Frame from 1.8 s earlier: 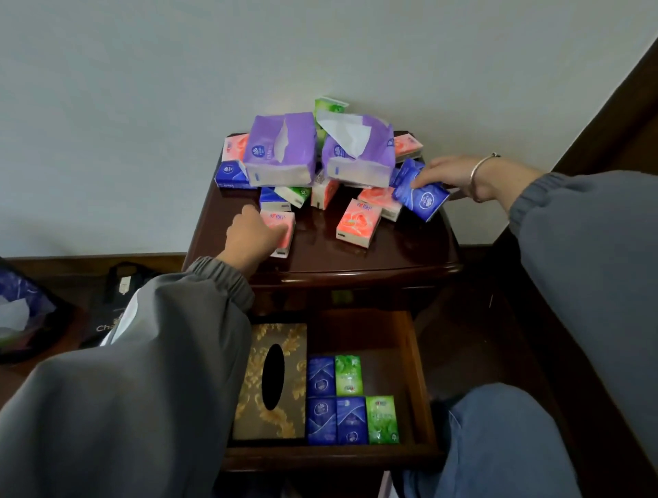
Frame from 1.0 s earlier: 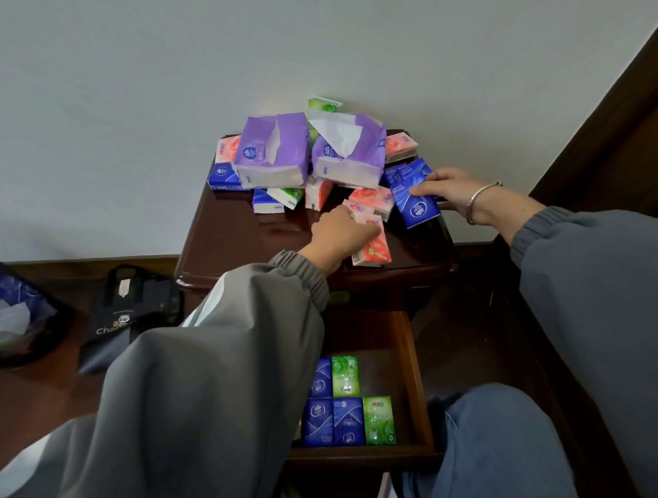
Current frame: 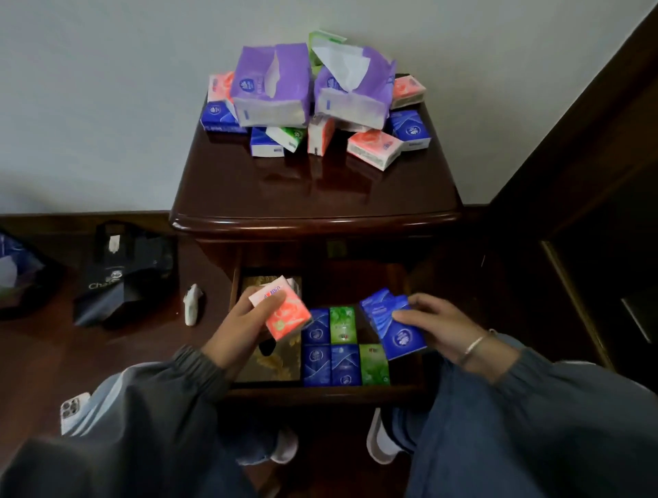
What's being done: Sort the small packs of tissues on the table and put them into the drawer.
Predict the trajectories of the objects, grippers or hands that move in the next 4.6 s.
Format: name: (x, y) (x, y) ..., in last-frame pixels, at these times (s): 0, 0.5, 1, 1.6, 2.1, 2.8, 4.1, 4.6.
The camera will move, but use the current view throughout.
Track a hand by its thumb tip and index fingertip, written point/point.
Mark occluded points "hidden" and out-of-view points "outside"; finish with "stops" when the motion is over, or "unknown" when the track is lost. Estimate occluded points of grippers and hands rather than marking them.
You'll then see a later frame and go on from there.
pair of blue tissue packs: (394, 324) (367, 318) (368, 323) stops
pink tissue pack: (282, 309) (290, 318) (295, 321) (294, 322) (326, 303) (321, 316) (329, 280) (322, 291)
left hand: (282, 296)/(283, 292) (290, 304)/(289, 304) (293, 307)/(293, 300) (294, 310)/(291, 303) (325, 285)/(330, 287) (326, 310)/(317, 299) (288, 326)/(277, 295) (287, 326)/(276, 295)
right hand: (391, 318)/(397, 311) (363, 312)/(377, 312) (365, 315)/(379, 302) (362, 313)/(362, 300) (338, 306)/(331, 302) (325, 337)/(325, 315) (327, 281)/(336, 282) (319, 291)/(333, 294)

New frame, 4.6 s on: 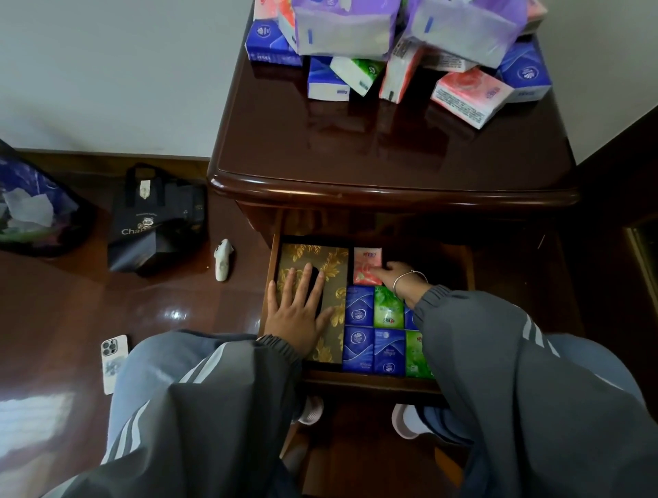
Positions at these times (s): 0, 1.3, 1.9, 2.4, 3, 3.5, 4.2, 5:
purple soft tissue pack: (345, 24) (345, 24) outside outside (320, 102) (314, 193) (357, 242) hidden
purple soft pack with tissue sticking out: (466, 28) (466, 28) outside outside (430, 92) (364, 129) (373, 158) (379, 295)
left hand: (330, 303)/(319, 267) (348, 244)/(353, 233) outside/(282, 21) (310, 30)/(310, 27) (301, 146)/(305, 133) (294, 151)/(353, 171) (350, 199)/(370, 191) (356, 294)/(352, 291)
right hand: (365, 266)/(378, 269) (450, 244)/(435, 230) outside (485, 16)/(493, 1) (449, 131)/(454, 120) (379, 168)/(391, 158) (395, 190)/(387, 180) (421, 293)/(413, 310)

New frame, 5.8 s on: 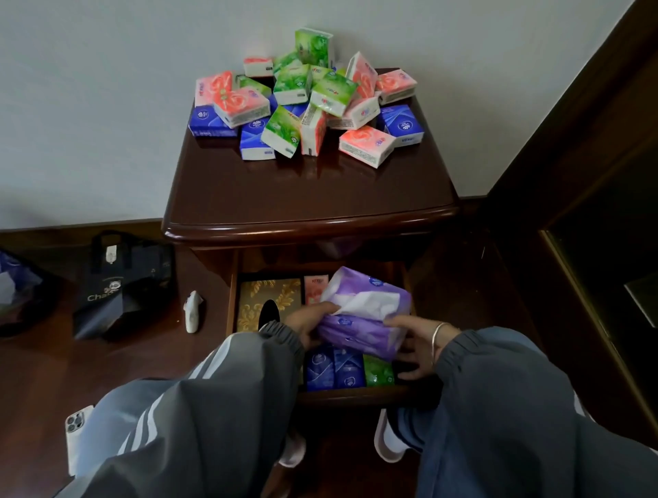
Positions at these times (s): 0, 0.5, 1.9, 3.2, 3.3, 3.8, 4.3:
purple soft pack with tissue sticking out: (364, 311) (367, 305) (358, 281) stops
left hand: (342, 310)/(336, 312) (351, 289)/(347, 301) (343, 349)/(342, 324) (340, 318)/(333, 284) (337, 320)/(333, 285) (291, 320)/(288, 293) (283, 404)/(293, 357)
right hand: (377, 326)/(380, 331) (380, 323)/(386, 325) (363, 279)/(378, 289) (366, 315)/(367, 299) (365, 315)/(368, 299) (373, 322)/(384, 299) (340, 390)/(341, 367)

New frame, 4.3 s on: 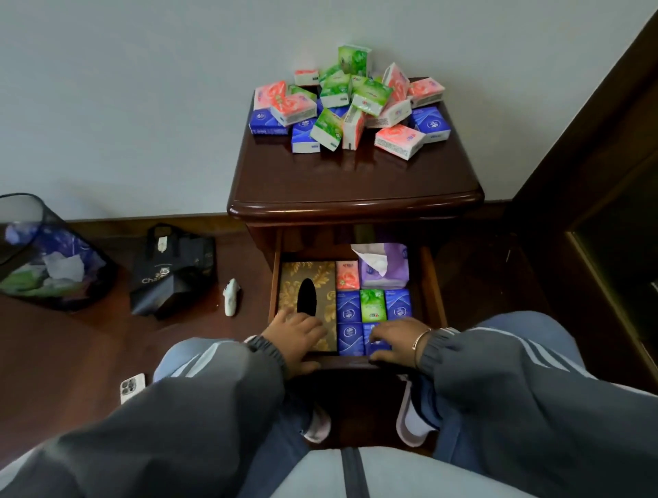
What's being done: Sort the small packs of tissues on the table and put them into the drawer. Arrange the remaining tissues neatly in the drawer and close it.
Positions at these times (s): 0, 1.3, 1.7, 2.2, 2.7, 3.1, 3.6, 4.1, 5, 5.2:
upper wooden drawer: hidden (354, 229) (357, 228) (361, 251) (358, 264) (359, 286) (363, 290) stops
green tissue pack: (328, 129) (328, 129) (328, 129) (328, 129) (328, 129) (328, 129) (328, 129) (328, 129) (325, 165) (322, 173)
blue tissue pack: (304, 137) (304, 137) (304, 137) (304, 137) (304, 137) (304, 137) (304, 137) (304, 137) (309, 148) (306, 156)
blue tissue pack: (431, 123) (431, 123) (431, 123) (431, 123) (431, 123) (431, 123) (431, 123) (431, 123) (422, 143) (424, 145)
pink tissue pack: (400, 141) (400, 141) (400, 141) (400, 141) (400, 141) (400, 141) (400, 141) (400, 141) (403, 161) (404, 165)
left hand: (320, 361)/(328, 323) (282, 254)/(232, 231) (281, 247)/(249, 224) (254, 263)/(244, 274) (329, 292)/(320, 296) (326, 310)/(305, 341) (304, 200)/(303, 205) (308, 126)/(270, 135) (329, 173)/(296, 156) (325, 184)/(300, 160)
right hand: (370, 354)/(370, 337) (408, 242)/(455, 222) (429, 243)/(459, 214) (476, 284)/(475, 271) (382, 295)/(382, 292) (381, 328)/(403, 340) (412, 182)/(409, 178) (422, 118)/(452, 95) (400, 162)/(424, 136) (401, 164)/(429, 141)

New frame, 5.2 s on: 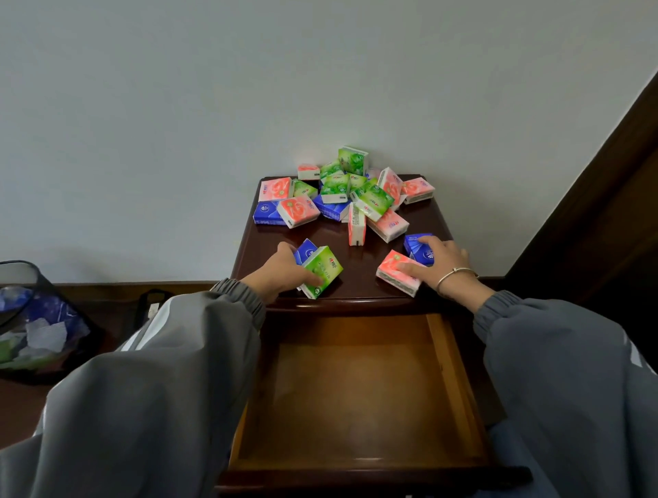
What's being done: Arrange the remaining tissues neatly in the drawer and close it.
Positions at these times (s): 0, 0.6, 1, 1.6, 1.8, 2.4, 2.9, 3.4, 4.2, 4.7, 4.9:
green tissue pack: (321, 271) (286, 260) (311, 261) (302, 260) (292, 256) (299, 254) (303, 279) (292, 275) (272, 274) (289, 338) (275, 364)
blue tissue pack: (305, 252) (304, 248) (303, 245) (293, 248) (296, 257) (305, 283) (321, 306) (319, 296) (307, 286) (330, 334) (319, 358)
green tissue pack: (372, 201) (372, 201) (372, 201) (372, 203) (371, 198) (330, 232) (327, 267) (310, 262) (290, 261) (305, 312) (291, 342)
blue tissue pack: (418, 247) (418, 247) (418, 253) (418, 253) (418, 253) (418, 253) (418, 253) (418, 253) (425, 247) (365, 322) (349, 346)
left hand: (323, 281)/(299, 255) (295, 263)/(274, 242) (314, 273)/(297, 236) (306, 264)/(289, 226) (297, 257)/(283, 228) (305, 254)/(305, 251) (328, 258)/(336, 269) (312, 263)/(319, 264) (292, 259)/(297, 259) (310, 313)/(325, 304) (295, 344)/(312, 331)
right hand: (397, 263)/(423, 240) (383, 287)/(399, 255) (383, 286)/(397, 255) (370, 206)/(388, 177) (362, 211)/(380, 187) (322, 253)/(327, 213) (321, 292)/(319, 244) (349, 280)/(358, 239) (416, 257)/(433, 245) (357, 319)/(358, 309) (343, 341)/(345, 331)

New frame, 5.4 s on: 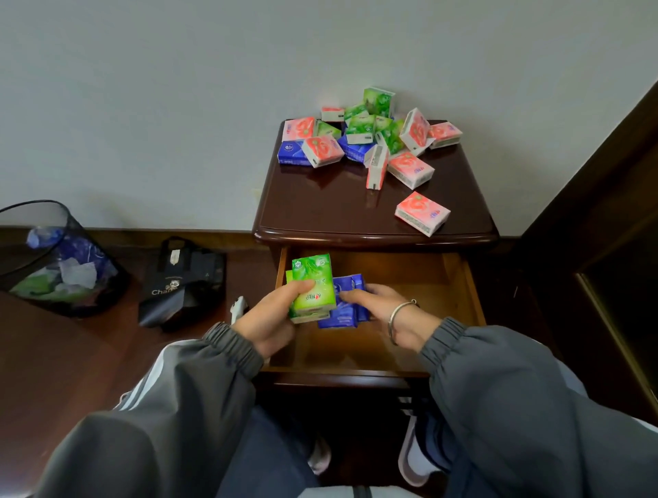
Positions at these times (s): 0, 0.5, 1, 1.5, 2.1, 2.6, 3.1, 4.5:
green tissue pack: (299, 303) (309, 349) hidden hidden hidden hidden hidden hidden
blue tissue pack: (339, 316) (377, 339) hidden hidden hidden hidden hidden hidden
green tissue pack: (314, 284) (324, 332) (307, 350) (297, 350) (293, 349) stops
blue tissue pack: (351, 294) (357, 331) (335, 348) (329, 348) stops
pink tissue pack: (423, 213) (423, 213) (423, 213) (423, 213) (423, 213) (421, 210) (422, 206) (301, 178)
pink tissue pack: (377, 166) (377, 166) (377, 166) (377, 166) (377, 166) (377, 166) (378, 158) (307, 195)
left hand: (316, 284)/(327, 285) (323, 324)/(306, 307) (305, 342)/(312, 321) (311, 355)/(315, 320) (306, 351)/(319, 318) (344, 195)/(342, 193) (388, 174)/(363, 167) (300, 167)/(308, 167)
right hand: (338, 296)/(338, 294) (356, 325)/(365, 315) (340, 347)/(341, 327) (335, 347)/(334, 319) (332, 349)/(326, 335) (414, 206)/(424, 192) (411, 214)/(428, 195) (385, 136)/(394, 117)

